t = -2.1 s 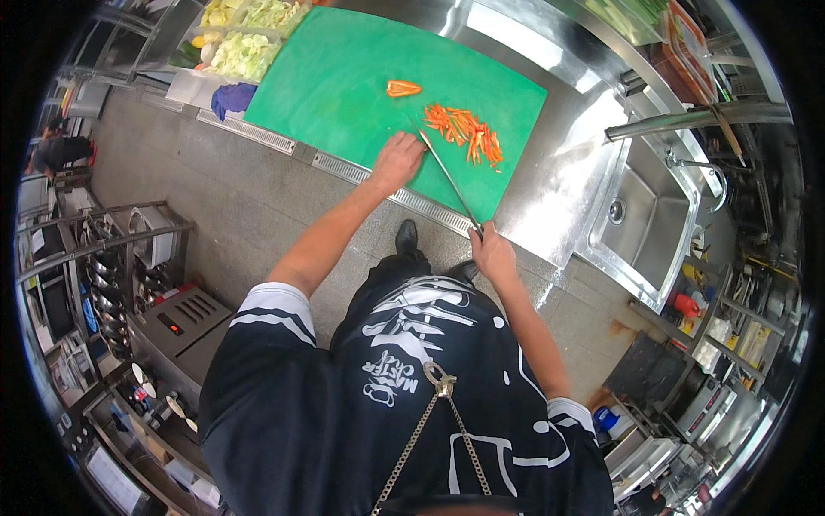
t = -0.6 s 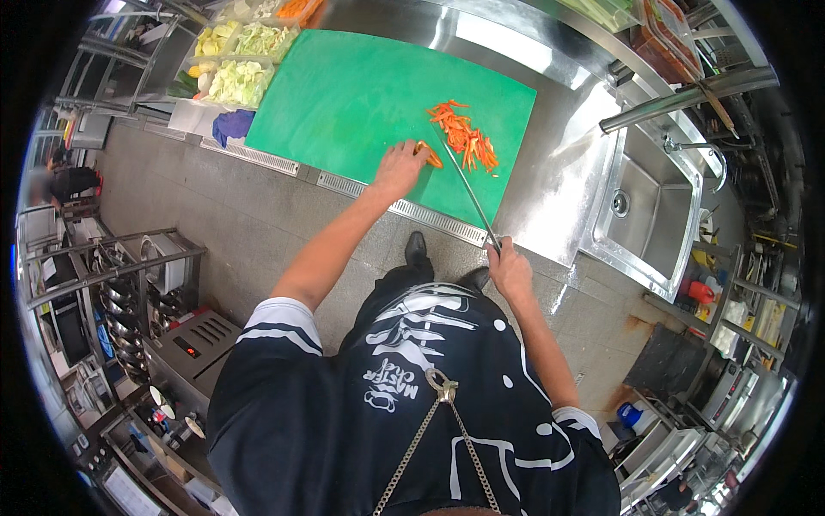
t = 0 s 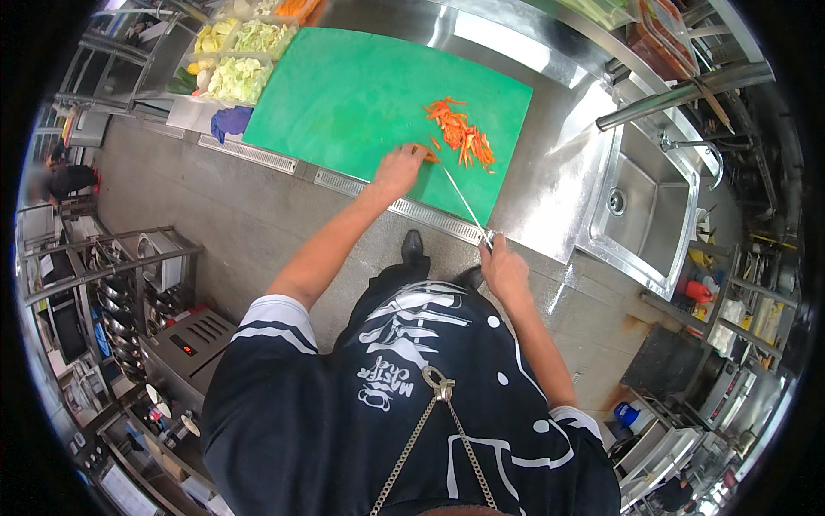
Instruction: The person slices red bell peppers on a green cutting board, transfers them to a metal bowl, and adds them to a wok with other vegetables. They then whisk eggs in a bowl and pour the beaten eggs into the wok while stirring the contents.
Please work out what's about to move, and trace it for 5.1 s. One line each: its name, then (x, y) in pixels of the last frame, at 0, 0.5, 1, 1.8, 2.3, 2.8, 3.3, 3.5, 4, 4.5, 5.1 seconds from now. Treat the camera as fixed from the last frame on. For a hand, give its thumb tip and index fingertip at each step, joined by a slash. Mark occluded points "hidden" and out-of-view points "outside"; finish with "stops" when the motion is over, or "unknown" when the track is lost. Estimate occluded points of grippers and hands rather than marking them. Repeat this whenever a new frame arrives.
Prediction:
black-handled chef's knife: (465, 203) (458, 197) (457, 186) (449, 185) (448, 184) (451, 191) (448, 189) (449, 170) (447, 165) (444, 171) (471, 158)
piece of red bell pepper: (428, 155) (426, 155) (417, 152) (415, 148) (409, 148) (409, 148) (409, 146) (405, 147) (405, 147) (405, 150) hidden
left hand: (413, 164)/(421, 153) (417, 160)/(421, 152) (411, 155)/(418, 148) (404, 149)/(414, 144) (401, 148)/(406, 142) (395, 152)/(404, 144) (396, 150)/(403, 144) (393, 149)/(400, 144) (393, 151)/(399, 144) (397, 151)/(399, 145) (451, 158)/(446, 139)
right hand: (479, 242)/(495, 243) (477, 242)/(492, 242) (478, 236)/(493, 236) (470, 229)/(486, 229) (470, 227)/(485, 228) (474, 233)/(489, 234) (470, 230)/(486, 230) (466, 220)/(482, 220) (466, 216)/(481, 218) (462, 222)/(477, 223) (501, 207)/(514, 204)

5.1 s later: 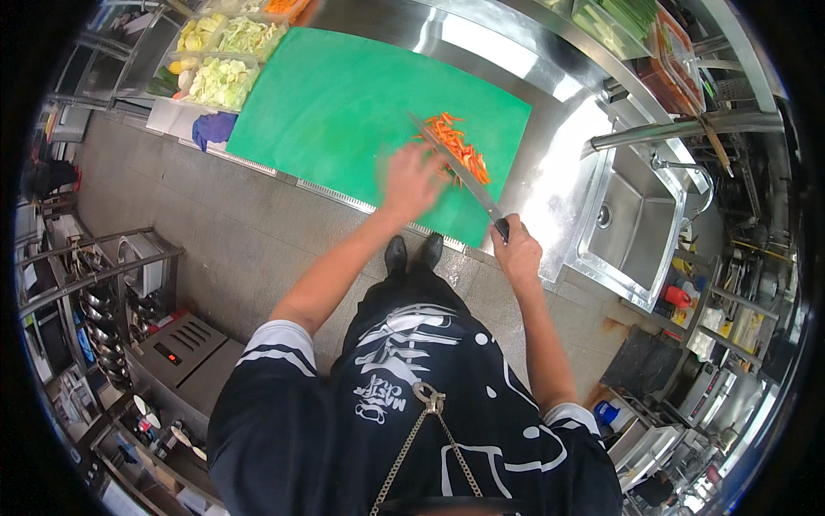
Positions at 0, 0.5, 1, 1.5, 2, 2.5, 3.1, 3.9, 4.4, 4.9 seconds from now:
black-handled chef's knife: (465, 178) (558, 213) (470, 165) (473, 110) (477, 121) stops
pile of red bell pepper strips: (458, 147) (458, 147) (436, 147) (433, 145) (433, 145) (433, 145) (433, 145) (418, 190) (399, 248) (386, 257)
shallow metal bowl: hidden hidden outside outside outside outside (350, 222) (406, 243) (399, 241) (396, 244)
left hand: (446, 180)/(442, 159) (485, 205)/(488, 178) (426, 138)/(421, 117) outside outside outside (311, 236)/(307, 230) (375, 248)/(392, 250) (363, 245)/(386, 246) (365, 248)/(388, 248)
right hand: (493, 229)/(506, 226) (566, 269)/(578, 263) (492, 217)/(499, 213) (495, 178)/(511, 170) (413, 217)/(430, 207) (353, 163)/(372, 154) (386, 203)/(394, 185) (408, 193)/(410, 180) (430, 167)/(436, 153) (393, 238)/(390, 224)

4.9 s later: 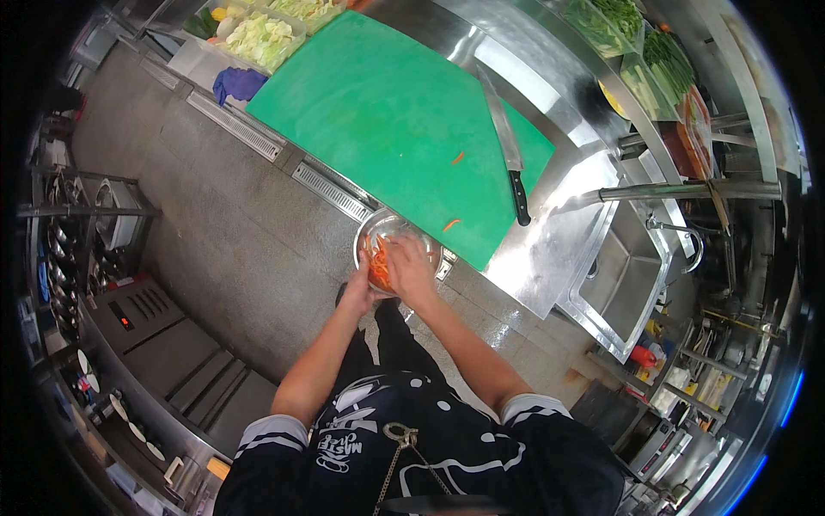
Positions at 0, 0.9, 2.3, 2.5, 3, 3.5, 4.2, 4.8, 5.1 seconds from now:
pile of red bell pepper strips: (380, 264) (370, 261) (637, 356) (663, 345) (694, 296) (711, 214) (717, 74) (722, 67) (722, 67)
shallow metal bowl: (394, 253) (374, 255) (644, 352) (668, 342) (695, 291) (714, 213) (716, 71) (693, 42) (697, 40)
left hand: (363, 250)/(382, 256) (339, 251)/(357, 256) (641, 341)/(632, 338) (665, 332)/(654, 333) (692, 286)/(683, 286) (710, 207)/(704, 209) (719, 67)/(710, 62) (694, 37)/(694, 33) (697, 33)/(696, 29)
right hand: (398, 244)/(399, 229) (408, 168)/(426, 140) (651, 386)/(660, 382) (669, 381)/(673, 378) (695, 297)/(701, 288) (706, 222)/(708, 208) (711, 70)/(712, 64) (695, 49)/(695, 46) (700, 39)/(700, 37)

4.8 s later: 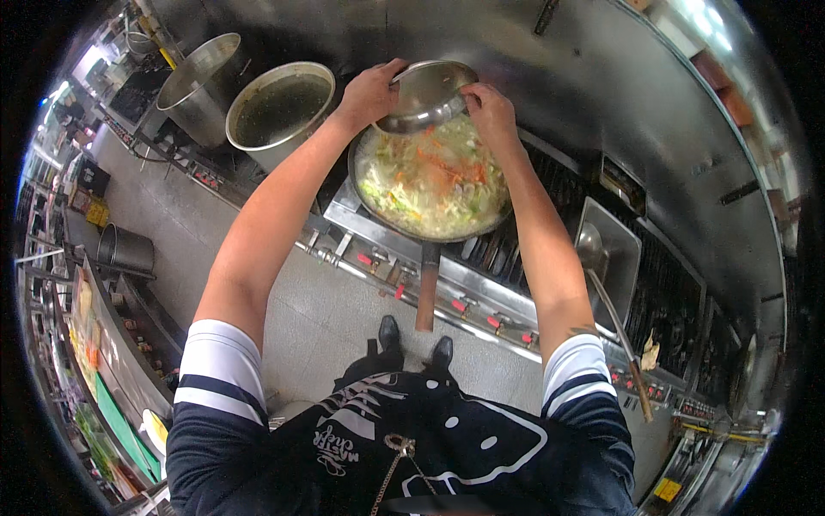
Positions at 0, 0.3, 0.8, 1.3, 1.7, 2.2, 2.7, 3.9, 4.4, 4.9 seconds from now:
shallow metal bowl: (424, 95) (425, 80) (421, 85) (324, 127) (158, 379) (222, 424) (169, 245) (42, 309) (41, 318) (41, 318)
left hand: (398, 84)/(404, 66) (396, 62)/(401, 47) (386, 79)/(389, 54) (300, 139)/(300, 123) (198, 322)/(175, 315) (235, 403)/(253, 391) (278, 422)/(270, 419) (220, 286)/(218, 278) (176, 435)/(192, 431) (181, 428)/(185, 428)
right hand: (465, 100)/(462, 91) (444, 63)/(446, 50) (478, 109)/(477, 109) (390, 97)/(383, 82) (362, 142)/(348, 131) (267, 398)/(257, 389) (192, 231)/(200, 230) (42, 299)/(41, 298) (140, 386)/(151, 384) (129, 398)/(131, 397)

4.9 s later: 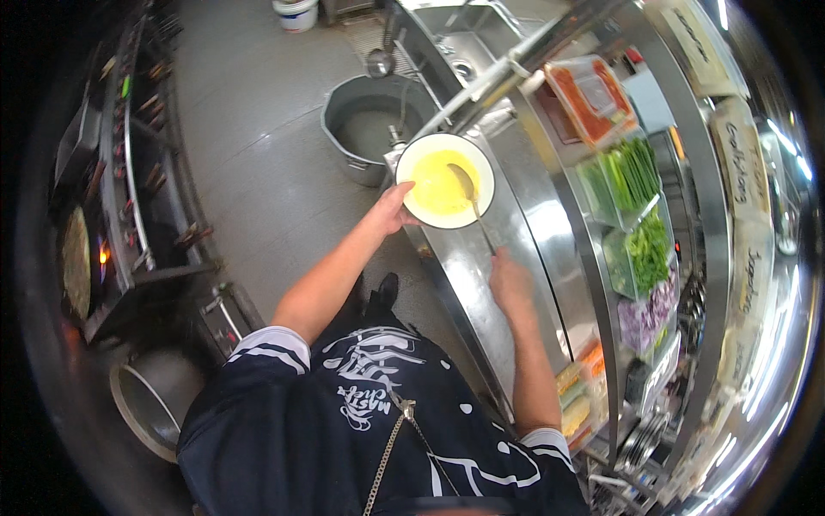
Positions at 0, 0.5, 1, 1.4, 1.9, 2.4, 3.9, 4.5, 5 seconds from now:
white bowl of beaten egg: (445, 181) (298, 176) (172, 151) (160, 102) (170, 49) (184, 21) outside outside outside
long metal spoon: (477, 213) (335, 155) (211, 134) (192, 83) (195, 31) (208, 0) outside outside outside
left hand: (411, 180)/(421, 183) (269, 184)/(292, 172) (166, 171)/(183, 162) (155, 130)/(171, 121) (157, 78)/(172, 73) (173, 46)/(185, 45) (191, 9)/(199, 11) outside outside
right hand: (493, 260)/(496, 261) (396, 170)/(383, 155) (237, 115)/(234, 110) (213, 64)/(213, 63) (211, 18)/(211, 21) outside outside outside outside

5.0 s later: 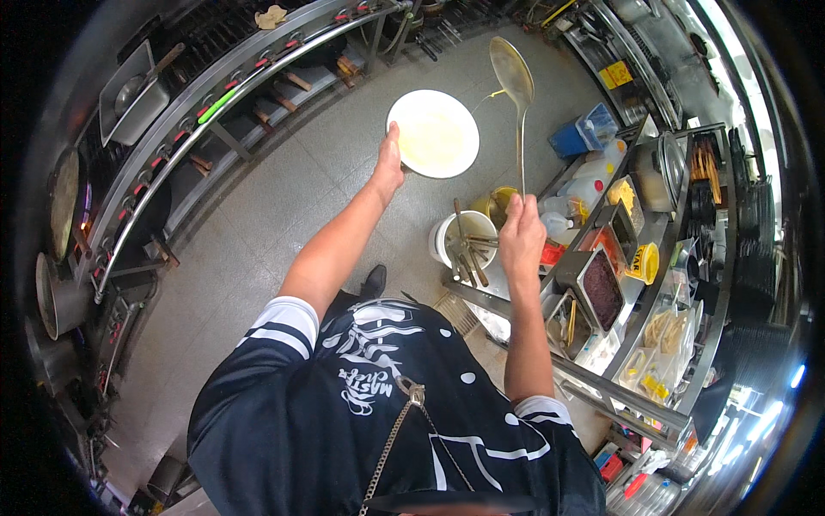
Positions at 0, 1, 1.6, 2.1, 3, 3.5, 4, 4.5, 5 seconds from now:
white bowl of beaten egg: (433, 133) (430, 152) (358, 186) (219, 229) (51, 306) (33, 263) (33, 221) (35, 202) hidden
long metal spoon: (520, 129) (507, 200) (511, 243) hidden hidden hidden hidden hidden hidden
large ladle with wooden handle: (148, 76) (148, 76) (148, 76) (148, 76) (137, 88) (86, 117) (62, 190) (67, 190) (77, 178)
left hand: (392, 123)/(407, 127) (388, 143)/(403, 146) (316, 186)/(335, 184) (188, 264)/(206, 242) (47, 341)/(54, 329) unknown
right hand: (507, 201)/(508, 212) (499, 244)/(488, 256) (530, 240)/(525, 241) (381, 226)/(382, 225) (162, 77)/(170, 77) (115, 156)/(117, 151) (79, 231)/(83, 227) (86, 233)/(91, 230) (87, 199)/(94, 187)

